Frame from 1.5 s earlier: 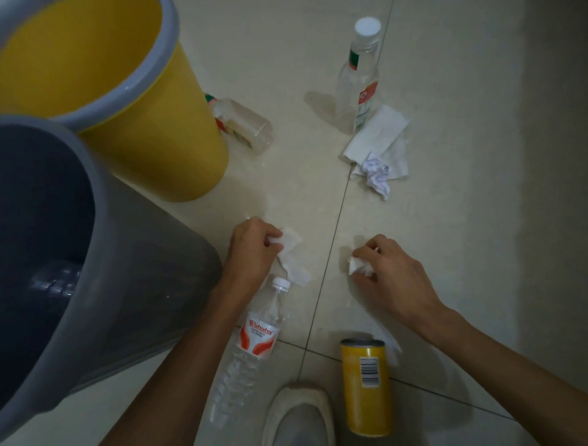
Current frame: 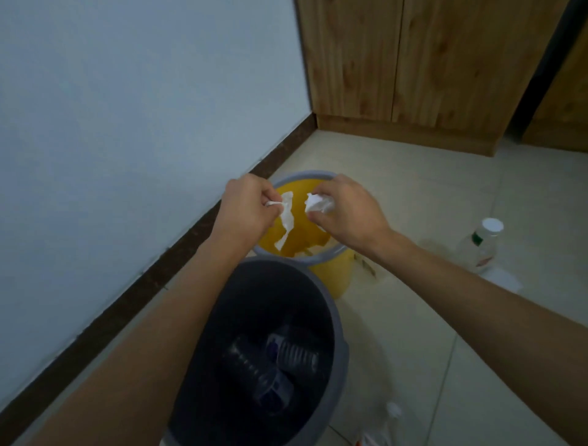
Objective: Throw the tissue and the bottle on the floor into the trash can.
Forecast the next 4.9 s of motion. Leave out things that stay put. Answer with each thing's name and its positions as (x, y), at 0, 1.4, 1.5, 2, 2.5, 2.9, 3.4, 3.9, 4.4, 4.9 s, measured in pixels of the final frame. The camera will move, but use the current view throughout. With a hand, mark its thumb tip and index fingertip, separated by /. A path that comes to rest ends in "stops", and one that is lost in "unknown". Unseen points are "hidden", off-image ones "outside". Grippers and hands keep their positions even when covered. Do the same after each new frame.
large folded white tissue: (501, 279) (501, 279) (501, 279) (492, 299) (489, 306) (490, 298) (485, 240) (325, 143) (289, 207) (311, 252)
crumpled white paper ball: (488, 326) (488, 326) (488, 326) (508, 343) (522, 361) (546, 352) (578, 276) (400, 158) (321, 201) (326, 241)
left hand: (281, 204)/(280, 202) (469, 328)/(476, 288) (465, 329)/(474, 292) (468, 325)/(475, 300) (463, 324)/(469, 313) (478, 313)/(484, 302) (490, 271)/(499, 252) (322, 158)/(317, 134) (277, 217)/(280, 207) (303, 206)/(295, 173)
right hand: (309, 210)/(312, 189) (486, 345)/(496, 308) (479, 334)/(485, 305) (512, 348)/(517, 340) (532, 367)/(541, 369) (560, 363)/(568, 365) outside (425, 156)/(431, 157) (327, 195)/(330, 196) (343, 198)/(347, 164)

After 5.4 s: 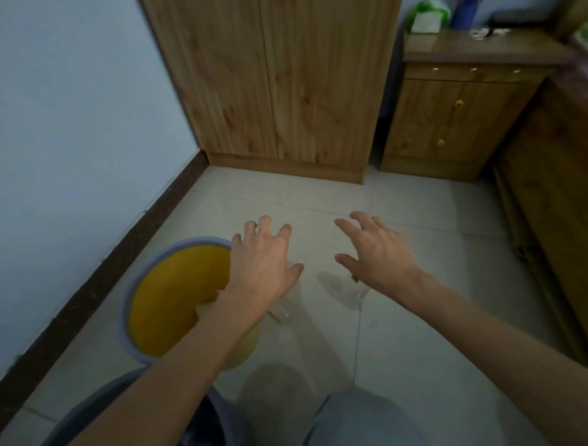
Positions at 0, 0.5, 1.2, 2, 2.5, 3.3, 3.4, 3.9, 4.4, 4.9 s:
clear bottle with green neck band: (280, 311) (280, 311) (259, 289) (278, 231) (74, 331) outside outside outside stops
clear bottle with white cap and green neck band: (360, 282) (360, 282) (355, 277) (347, 206) (172, 251) (157, 441) (155, 439) (166, 441) stops
left hand: (306, 259)/(287, 222) (315, 291)/(290, 273) (293, 300)/(274, 285) (305, 249)/(281, 222) (107, 368)/(44, 337) outside outside outside (167, 395)/(106, 358) (315, 348)/(266, 287)
right hand: (334, 253)/(336, 213) (375, 289)/(371, 249) (349, 290)/(348, 255) (341, 217)/(342, 166) (158, 271)/(98, 154) outside/(70, 408) outside/(66, 415) outside/(105, 397) (169, 372)/(156, 316) (391, 303)/(381, 254)

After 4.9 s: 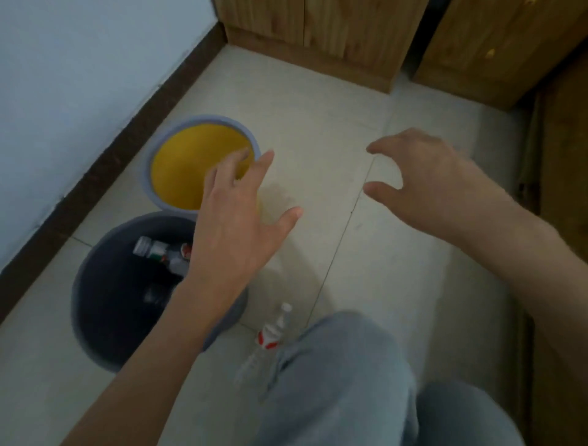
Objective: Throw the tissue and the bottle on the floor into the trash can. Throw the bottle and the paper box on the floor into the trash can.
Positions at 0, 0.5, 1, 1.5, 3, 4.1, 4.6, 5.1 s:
ribbed water bottle with red and white label: (264, 345) (264, 345) (273, 335) (289, 315) (158, 290) hidden hidden hidden
yellow can: hidden (331, 396) (324, 371) (335, 359) (207, 307) hidden hidden hidden
left hand: (297, 205)/(266, 153) (307, 333)/(288, 290) (279, 360)/(280, 317) (292, 340)/(296, 304) (158, 295)/(110, 263) outside unknown
right hand: (364, 180)/(369, 141) (349, 308)/(358, 281) (318, 375)/(327, 343) (328, 356)/(339, 329) (178, 284)/(176, 242) unknown

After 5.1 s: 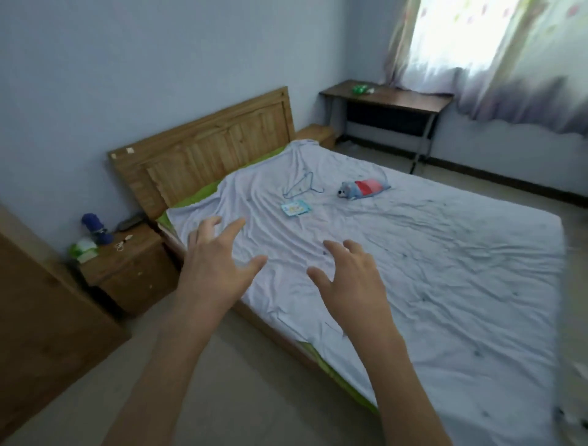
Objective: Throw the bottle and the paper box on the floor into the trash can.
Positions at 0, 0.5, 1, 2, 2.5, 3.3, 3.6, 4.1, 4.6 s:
left hand: (267, 253)/(244, 215) (268, 363)/(254, 314) (382, 434)/(362, 355) outside outside outside outside outside outside
right hand: (311, 264)/(325, 236) (333, 387)/(361, 350) outside unknown

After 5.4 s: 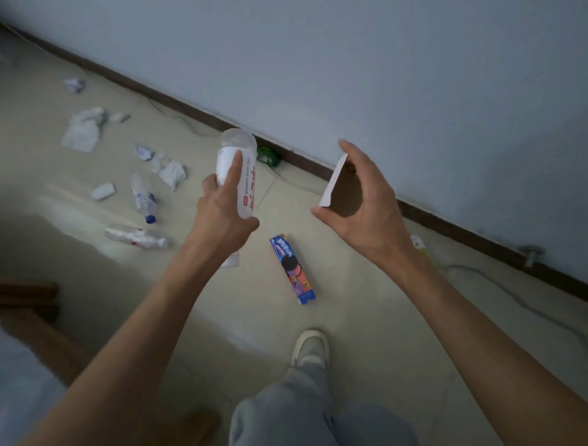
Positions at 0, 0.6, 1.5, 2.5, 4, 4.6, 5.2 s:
clear bottle with white label and red characters: (236, 189) hidden hidden hidden hidden outside hidden

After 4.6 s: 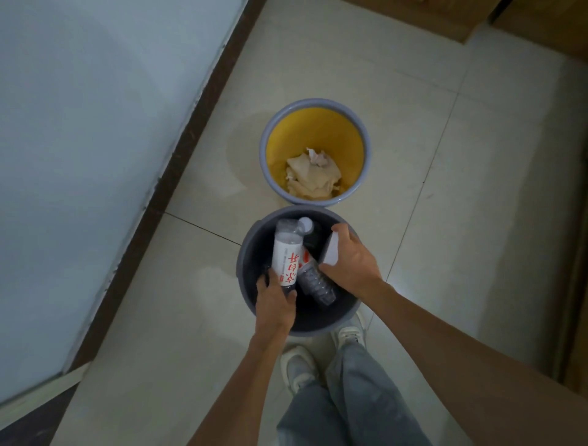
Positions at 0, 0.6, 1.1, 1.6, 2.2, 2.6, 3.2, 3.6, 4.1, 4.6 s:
flat brown cardboard piece: (331, 249) (314, 236) (314, 236) hidden hidden hidden hidden hidden hidden hidden
left hand: (295, 291)/(273, 266) (288, 275)/(265, 219) unknown
right hand: (318, 266)/(333, 229) (311, 253)/(324, 214) unknown

